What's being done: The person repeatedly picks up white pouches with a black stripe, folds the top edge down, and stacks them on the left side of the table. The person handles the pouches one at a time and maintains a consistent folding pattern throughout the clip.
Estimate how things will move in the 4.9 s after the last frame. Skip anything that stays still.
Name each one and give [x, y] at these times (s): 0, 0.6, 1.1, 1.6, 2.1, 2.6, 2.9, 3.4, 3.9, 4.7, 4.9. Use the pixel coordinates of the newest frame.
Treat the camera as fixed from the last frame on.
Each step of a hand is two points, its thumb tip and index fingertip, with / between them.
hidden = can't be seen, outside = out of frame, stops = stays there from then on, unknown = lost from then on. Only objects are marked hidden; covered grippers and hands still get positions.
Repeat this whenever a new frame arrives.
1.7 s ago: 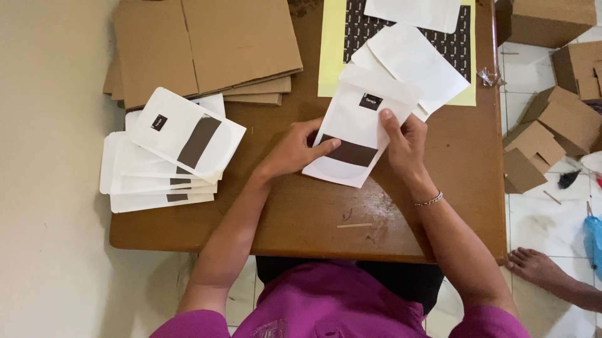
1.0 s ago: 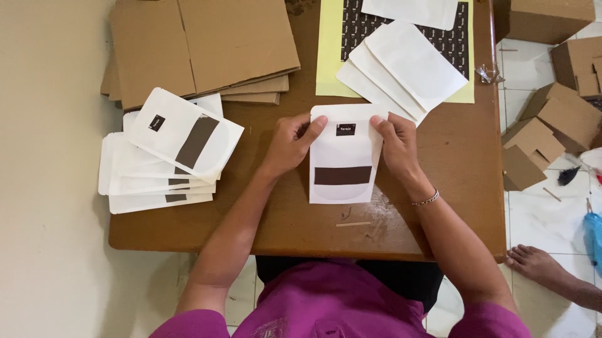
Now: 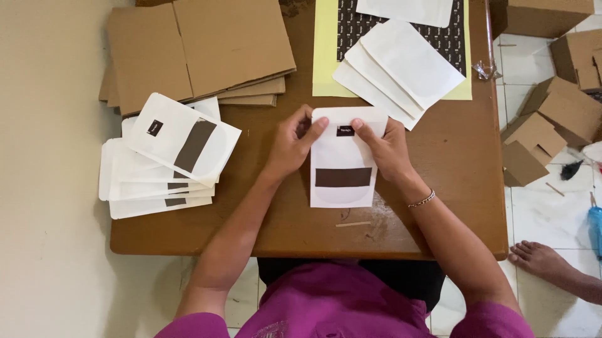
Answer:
white pouch with black stripe and label: [345, 157] [323, 112] [328, 87] [336, 92] [333, 92] [331, 88] [333, 91] [329, 91] stops
left hand: [324, 122]/[320, 129] [281, 92]/[283, 108] [283, 104]/[272, 86] [304, 105]/[298, 99] [298, 104]/[291, 97] [280, 92]/[285, 95] [274, 93]/[281, 106] [268, 91]/[277, 98] [268, 90]/[276, 94] [265, 89]/[274, 92] [270, 93]/[277, 92]
right hand: [347, 116]/[358, 133] [343, 132]/[342, 125] [382, 102]/[383, 100] [383, 103]/[391, 91] [385, 98]/[380, 100] [380, 105]/[372, 109] [376, 104]/[371, 113] [382, 103]/[376, 104] [380, 102]/[373, 99] [382, 109]/[376, 99] [383, 108]/[378, 98]

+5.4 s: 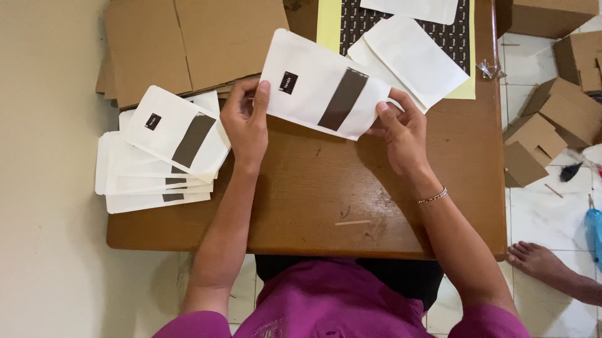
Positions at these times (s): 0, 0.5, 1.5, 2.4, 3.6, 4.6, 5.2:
white pouch with black stripe and label: [324, 86] [318, 111] [330, 92] [341, 155] [339, 117] [345, 101] [308, 87]
left hand: [263, 84]/[267, 82] [248, 83]/[256, 86] [295, 98]/[284, 86] [337, 122]/[332, 135] [309, 107]/[311, 115] [307, 105]/[304, 87] [264, 85]/[265, 80]
right hand: [383, 106]/[382, 89] [378, 111]/[376, 95] [389, 102]/[386, 87] [367, 117]/[367, 126] [371, 119]/[376, 117] [370, 116]/[374, 105] [361, 127]/[358, 97]

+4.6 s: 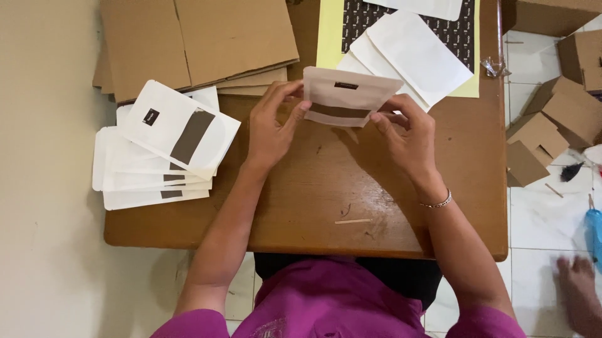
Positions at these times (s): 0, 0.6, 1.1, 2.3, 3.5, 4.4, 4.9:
white pouch with black stripe and label: [345, 98] [308, 82] [325, 75] [327, 90] [333, 90] [332, 90] [328, 72]
left hand: [307, 101]/[303, 82] [263, 80]/[264, 75] [296, 101]/[288, 83] [261, 80]/[271, 90] [266, 81]/[275, 90] [280, 83]/[279, 76] [277, 79]/[270, 71]
right hand: [371, 112]/[376, 102] [362, 124]/[359, 93] [381, 105]/[383, 89] [383, 105]/[378, 105] [388, 105]/[383, 100] [386, 104]/[390, 86] [388, 108]/[392, 87]

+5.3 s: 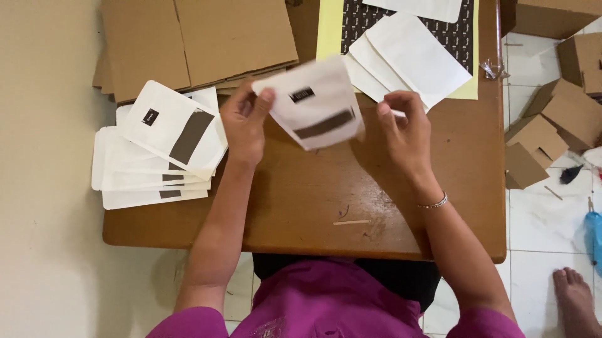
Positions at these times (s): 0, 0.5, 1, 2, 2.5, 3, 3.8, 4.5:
white pouch with black stripe and label: [312, 105] [346, 153] [343, 152] [346, 147] [343, 152] [349, 159] [344, 151] [339, 146]
left hand: [271, 90]/[270, 82] [325, 126]/[312, 94] [325, 121]/[311, 85] [319, 114]/[313, 77] [329, 121]/[331, 122] [356, 137]/[342, 144] [335, 124]/[326, 145] [308, 111]/[318, 128]
right hand: [376, 112]/[383, 103] [390, 124]/[391, 133] [377, 123]/[380, 135] [386, 118]/[376, 129] [377, 122]/[372, 134] [356, 128]/[366, 145] [364, 122]/[364, 147] [378, 124]/[365, 141]

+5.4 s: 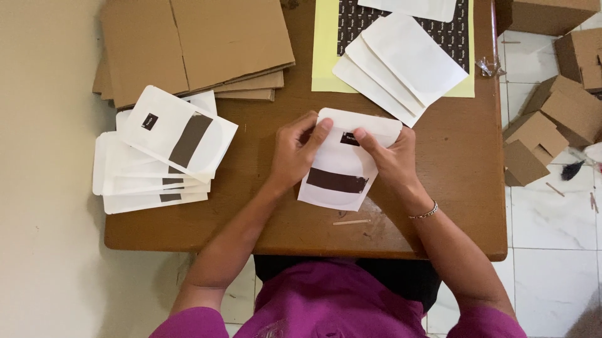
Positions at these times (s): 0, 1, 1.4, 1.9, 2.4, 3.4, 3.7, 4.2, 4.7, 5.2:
white pouch with black stripe and label: [345, 159] [340, 152] [341, 151] [303, 98] [99, 160] [173, 143] [162, 166] [162, 134] [153, 161] [155, 156]
left hand: [328, 120]/[326, 138] [324, 116]/[323, 129] [320, 118]/[320, 131] [301, 113]/[295, 118] [119, 169]/[58, 179] [241, 154]/[208, 123] [228, 144]/[184, 127] [232, 122]/[218, 94] [226, 128]/[208, 104] [246, 189]/[231, 120]
right hand: [346, 124]/[354, 135] [377, 122]/[368, 148] [390, 115]/[377, 144] [350, 137]/[354, 119] [443, 90]/[415, 89] [399, 102]/[376, 102] [393, 105]/[372, 106] [386, 109]/[369, 110] [379, 113]/[364, 111] [345, 136]/[336, 130]

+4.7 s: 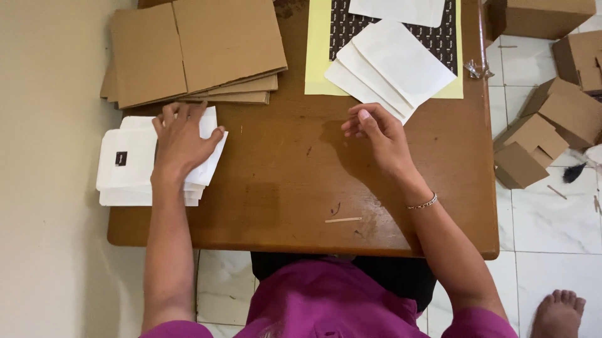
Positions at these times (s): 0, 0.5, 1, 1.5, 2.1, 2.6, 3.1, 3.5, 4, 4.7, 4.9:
white pouch with black stripe and label: [152, 160] [153, 154] [152, 143] [151, 137] [144, 134] stops
white pouch with black stripe and label: [404, 61] [404, 61] [404, 61] [404, 61] [402, 60] [354, 65] [361, 62] [334, 80] [336, 99] [337, 140] [331, 156]
left hand: [221, 129]/[205, 107] [239, 186]/[226, 122] [225, 169]/[224, 113] [228, 149]/[216, 101] [230, 117]/[214, 96] [325, 114]/[316, 79] [324, 125]/[306, 88] [318, 114]/[315, 102] [318, 117]/[316, 115] [314, 117]/[322, 116] [311, 113]/[317, 123]
right hand: [363, 112]/[349, 111] [331, 135]/[323, 129] [361, 109]/[353, 103] [400, 96]/[415, 78] [409, 98]/[416, 81] [402, 91]/[386, 108] [346, 114]/[348, 106] [348, 121]/[353, 111] [337, 126]/[343, 117] [343, 118]/[346, 135] [344, 119]/[344, 135]

